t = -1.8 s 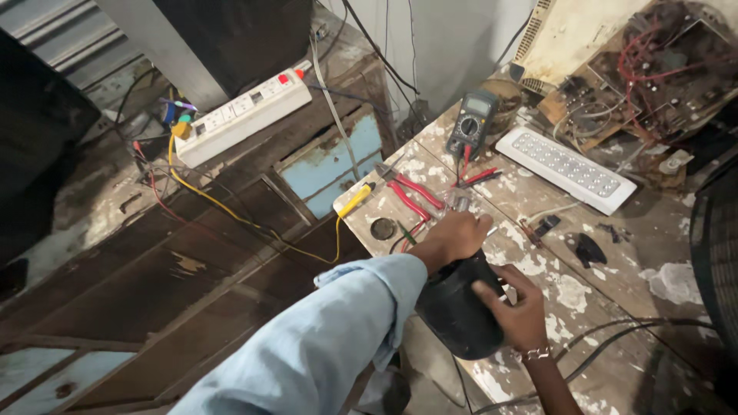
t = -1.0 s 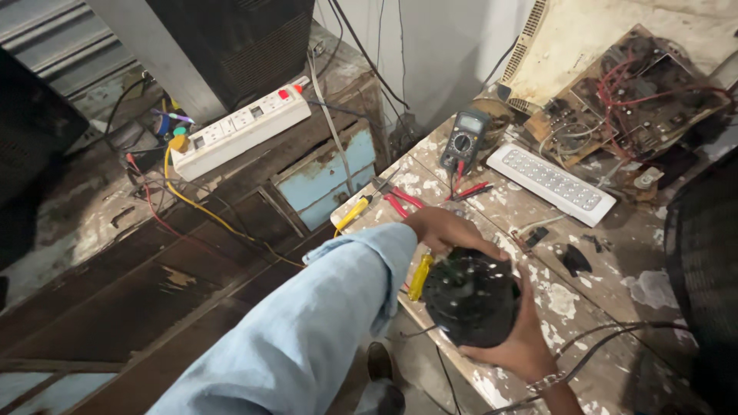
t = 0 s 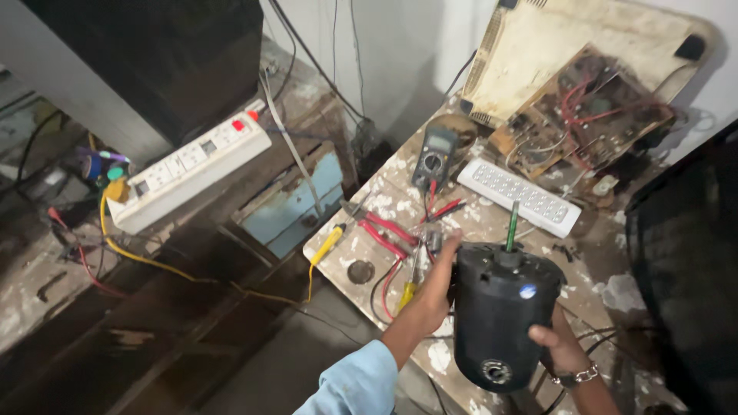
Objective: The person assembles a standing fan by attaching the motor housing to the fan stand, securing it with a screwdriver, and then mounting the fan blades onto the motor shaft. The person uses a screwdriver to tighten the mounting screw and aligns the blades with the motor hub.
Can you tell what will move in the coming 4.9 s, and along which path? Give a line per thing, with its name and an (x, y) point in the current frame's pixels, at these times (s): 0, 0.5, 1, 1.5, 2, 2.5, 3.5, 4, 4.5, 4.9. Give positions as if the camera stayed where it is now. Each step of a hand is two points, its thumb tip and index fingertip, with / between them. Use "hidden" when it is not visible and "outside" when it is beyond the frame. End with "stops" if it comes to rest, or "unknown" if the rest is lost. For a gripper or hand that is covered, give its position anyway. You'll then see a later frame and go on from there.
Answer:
black fan motor housing with cord: (504, 315) (543, 269) (555, 251) (476, 216) (437, 211) (450, 265) outside (274, 376) (332, 344) (364, 345)
left hand: (453, 237)/(470, 248) (488, 229)/(467, 206) (492, 220)/(506, 223) (412, 196)/(421, 190) (419, 260)/(414, 225) (439, 297)/(431, 263) outside/(322, 402) (201, 372)/(252, 355) (287, 324)/(313, 321) (299, 331)/(319, 327)
right hand: (535, 330)/(522, 291) (592, 252)/(557, 235) (596, 213)/(556, 199) (524, 169)/(521, 161) (324, 308)/(344, 275) (355, 344)/(354, 314) (518, 386)/(505, 357) (401, 329)/(388, 306) (405, 307)/(404, 304) (393, 279)/(392, 284)

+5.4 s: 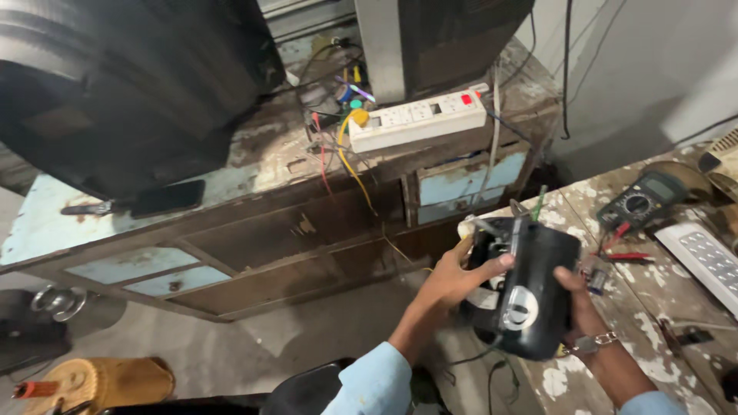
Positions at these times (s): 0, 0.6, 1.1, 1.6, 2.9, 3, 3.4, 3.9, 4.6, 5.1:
black fan motor housing with cord: (525, 288) (520, 161) (485, 174) (512, 215) outside outside (402, 403) (396, 300) (489, 333) (479, 341)
left hand: (500, 257)/(484, 238) (360, 128)/(351, 135) (346, 126)/(341, 134) (316, 145)/(311, 146) outside/(433, 388) outside/(416, 401) outside/(351, 354) (344, 300)/(364, 279) (452, 306)/(464, 308) (445, 317)/(464, 321)
right hand: (556, 267)/(532, 256) (575, 137)/(552, 132) (528, 153)/(512, 147) (559, 196)/(537, 182) (551, 400)/(515, 349) outside/(502, 353) (402, 391)/(413, 280) (467, 244)/(462, 222) (553, 343)/(546, 325) (556, 335)/(547, 305)

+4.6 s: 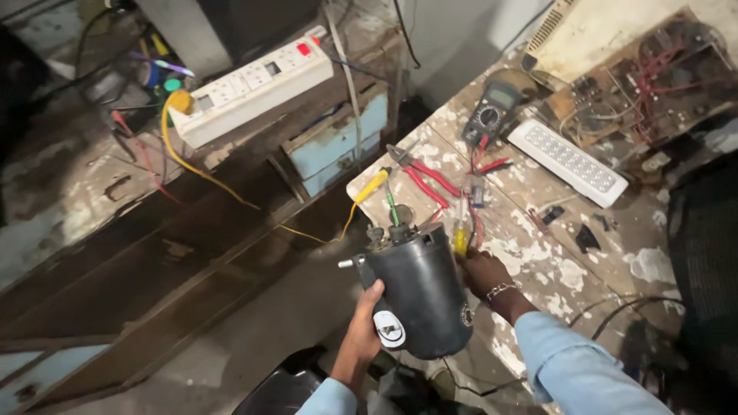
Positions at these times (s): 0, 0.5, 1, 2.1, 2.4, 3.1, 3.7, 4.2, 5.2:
black fan motor housing with cord: (417, 294) (411, 305) (501, 398) outside outside outside outside outside outside
yellow-handled screwdriver: (460, 240) (459, 241) (568, 255) hidden hidden hidden outside outside hidden
left hand: (377, 285)/(388, 279) (374, 298)/(392, 292) (461, 398)/(477, 378) outside unknown
right hand: (468, 271)/(457, 258) (471, 272)/(456, 250) (630, 294)/(631, 290) outside outside outside outside outside outside

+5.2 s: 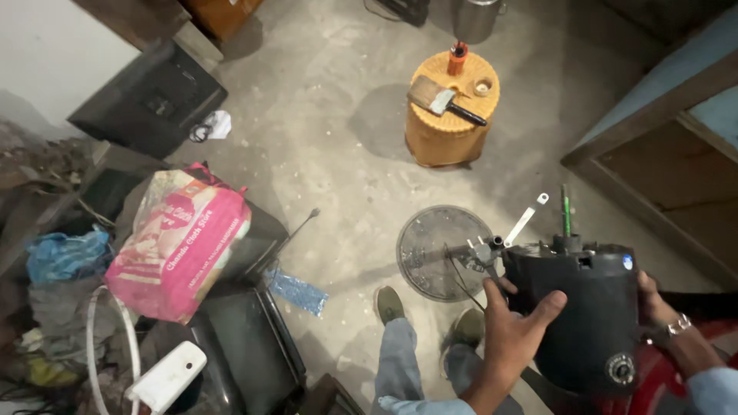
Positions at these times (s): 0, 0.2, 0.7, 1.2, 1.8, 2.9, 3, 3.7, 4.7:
black fan motor housing with cord: (577, 317) (566, 302) (603, 299) (576, 290) (548, 292) (524, 303) (521, 304) (531, 298) (546, 309)
yellow-handled screwdriver: hidden hidden hidden hidden (614, 277) (581, 297) (578, 298) (589, 288) (588, 287)
left hand: (558, 296)/(516, 291) (542, 280)/(508, 267) (562, 288)/(530, 259) (541, 276)/(512, 241) (513, 284)/(497, 270) (509, 276)/(481, 264) (509, 275)/(480, 262) (519, 267)/(487, 258) (538, 263)/(494, 274)
right hand: (639, 268)/(590, 262) (638, 260)/(593, 260) (663, 259)/(613, 263) (647, 240)/(600, 244) (585, 247)/(582, 260) (545, 263)/(539, 291) (543, 264)/(541, 293) (554, 260)/(547, 276) (552, 283)/(584, 252)

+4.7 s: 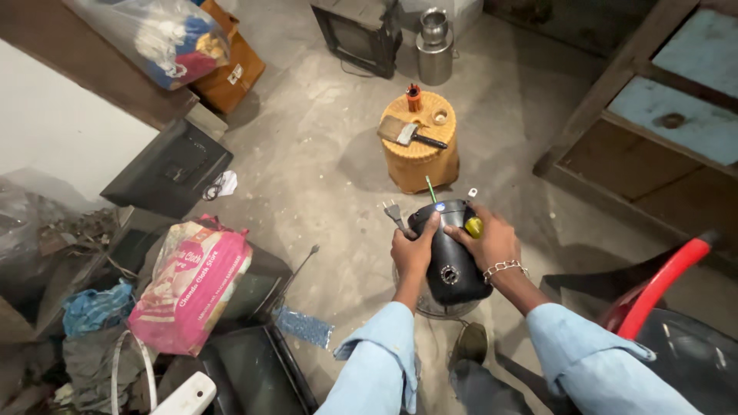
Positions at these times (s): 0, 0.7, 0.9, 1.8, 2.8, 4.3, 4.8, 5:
black fan motor housing with cord: (452, 254) (408, 265) (402, 269) (416, 260) (385, 257) (356, 228) (357, 234) (356, 223)
yellow-handled screwdriver: (476, 229) (420, 257) (413, 261) (428, 253) (412, 236) (352, 197) (354, 200) (351, 193)
left hand: (438, 217)/(417, 237) (395, 253)/(372, 247) (394, 249)/(379, 246) (393, 225)/(384, 229) (330, 235)/(342, 226) (357, 165)/(363, 170) (360, 172)/(365, 172) (360, 167)/(362, 166)
right hand: (446, 229)/(472, 205) (400, 269)/(424, 230) (397, 269)/(419, 233) (407, 260)/(432, 223) (384, 236)/(421, 229) (345, 192)/(371, 185) (348, 194)/(372, 189) (344, 193)/(370, 181)

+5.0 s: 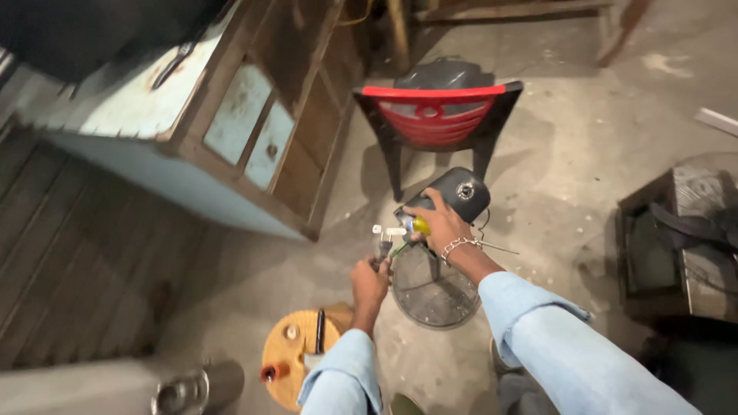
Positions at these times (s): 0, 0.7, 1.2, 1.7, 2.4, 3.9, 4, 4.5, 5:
black fan motor housing with cord: (447, 203) (442, 202) (444, 198) (442, 204) (442, 206) (442, 201) (441, 202) (410, 204) (416, 206)
yellow-handled screwdriver: (422, 226) (425, 225) (429, 222) (433, 231) (410, 272) (436, 228) (438, 229) (428, 237) (432, 245)
left hand: (388, 258)/(384, 264) (388, 256)/(385, 263) (388, 289)/(392, 291) (416, 273)/(408, 257) (413, 267)/(405, 244) (396, 254)/(395, 246) (392, 251)/(397, 248) (419, 277)/(421, 274) (406, 272)/(410, 275)
right hand: (424, 237)/(404, 209) (413, 236)/(406, 207) (413, 229)/(410, 203) (422, 235)/(415, 210) (397, 273)/(405, 259) (432, 243)/(424, 203) (434, 243)/(425, 205) (439, 242)/(416, 212) (436, 252)/(421, 215)

